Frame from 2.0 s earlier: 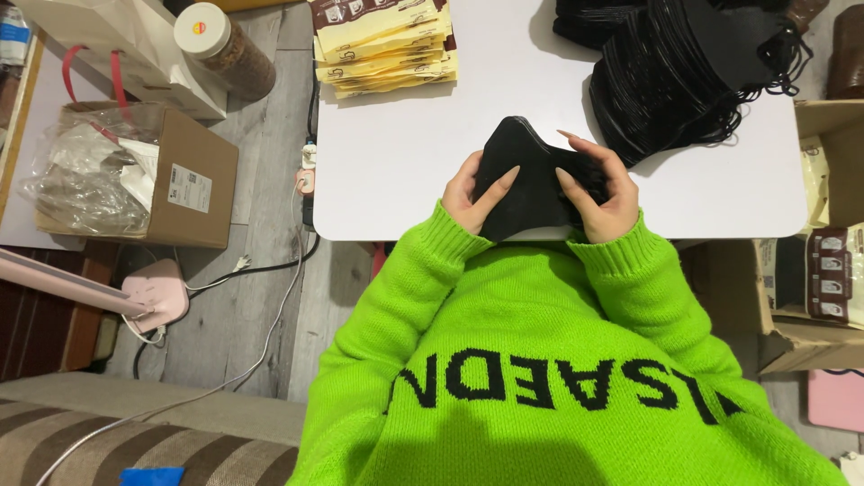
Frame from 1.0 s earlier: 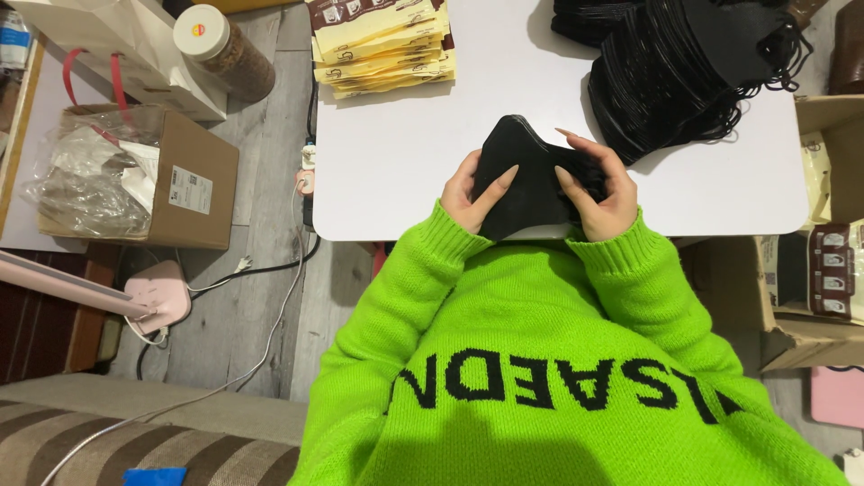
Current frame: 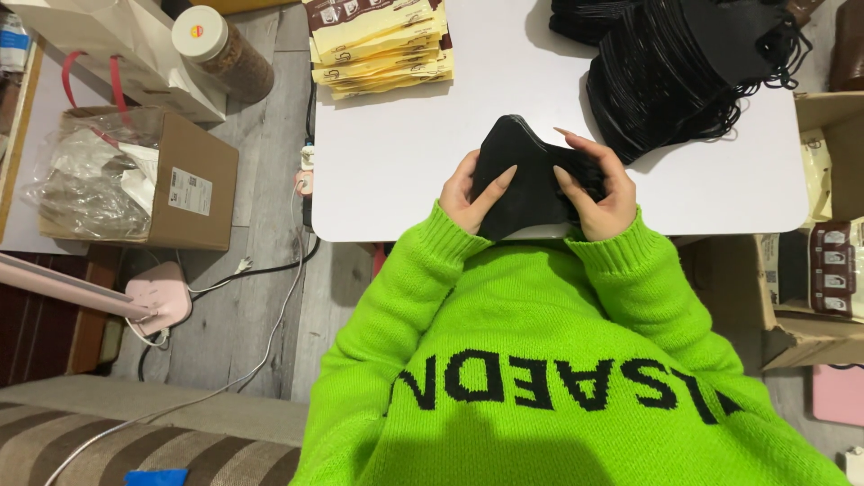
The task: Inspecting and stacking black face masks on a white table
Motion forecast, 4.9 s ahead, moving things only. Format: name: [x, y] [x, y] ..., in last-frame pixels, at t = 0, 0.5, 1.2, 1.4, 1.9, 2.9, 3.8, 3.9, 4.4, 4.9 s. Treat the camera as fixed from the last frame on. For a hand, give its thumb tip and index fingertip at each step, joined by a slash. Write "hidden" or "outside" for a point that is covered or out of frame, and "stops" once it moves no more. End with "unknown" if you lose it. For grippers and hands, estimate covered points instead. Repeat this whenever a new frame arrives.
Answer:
small stack of black face masks: [528, 180] [527, 179] [528, 179] [529, 178] [521, 171] [513, 163] [513, 161] [514, 162] [503, 170] [516, 168]
black face mask: [733, 42] [733, 42] [733, 42] [733, 42] [733, 42] [750, 35] [762, 15] [841, 14] [524, 151] [521, 157]
left hand: [511, 178]/[506, 147] [510, 178]/[505, 146] [513, 182]/[505, 147] [512, 182]/[504, 147] [495, 170]/[488, 141] [483, 161]/[484, 143] [481, 160]/[484, 141] [478, 159]/[482, 139] stops
right hand: [553, 170]/[568, 135] [551, 170]/[567, 134] [553, 167]/[568, 133] [553, 167]/[568, 132] [567, 172]/[595, 139] [744, 53]/[769, 18] [782, 50]/[796, 35] [825, 69]/[861, 53] [515, 208]/[500, 193] [505, 220]/[490, 202]

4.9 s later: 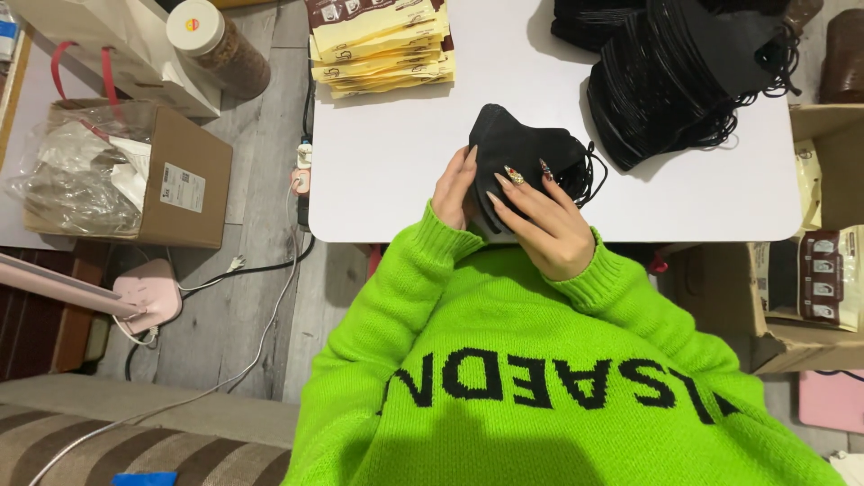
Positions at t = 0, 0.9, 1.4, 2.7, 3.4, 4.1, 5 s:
black face mask: [524, 162] [525, 186] [523, 183] [517, 168] stops
left hand: [477, 166]/[480, 140] [502, 180]/[506, 151] [499, 177]/[501, 150] [484, 165]/[484, 140] [486, 166]/[483, 139] [485, 166]/[484, 139] [482, 164]/[489, 146]
right hand: [508, 225]/[494, 207] [529, 247]/[539, 140] [529, 243]/[539, 140] [536, 219]/[544, 168] [536, 217]/[554, 164] [538, 214]/[556, 164] [714, 82]/[751, 39]

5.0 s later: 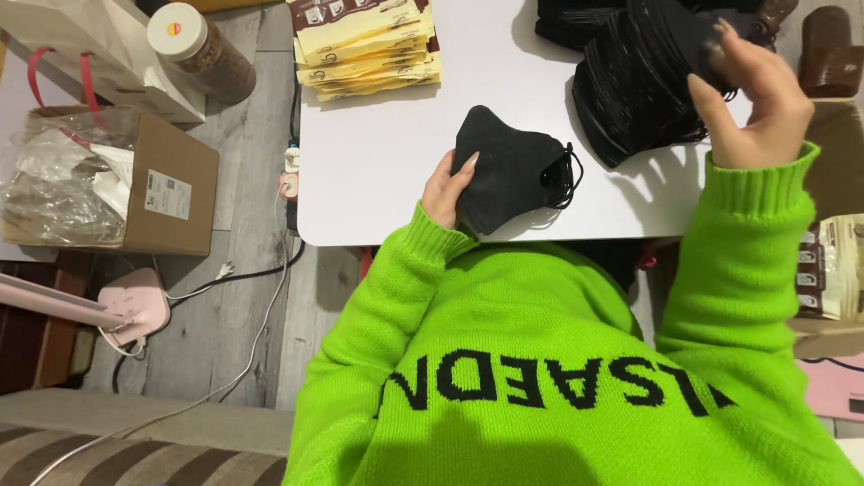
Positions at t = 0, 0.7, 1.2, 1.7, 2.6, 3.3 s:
small stack of black face masks: [508, 169] [508, 168] [506, 173] [516, 171] [533, 186] [534, 187]
black face mask: [713, 43] [588, 117] [513, 161] [519, 167] hidden hidden
left hand: [471, 164]/[477, 146] [472, 162]/[477, 144] [466, 163]/[469, 137] [495, 185]/[483, 146] [526, 210]/[513, 170] [522, 208]/[498, 178]
right hand: [695, 79]/[728, 37] [862, 122]/outside [504, 219]/[489, 209] [496, 244]/[498, 216] [530, 203]/[556, 149] [546, 197]/[561, 164]

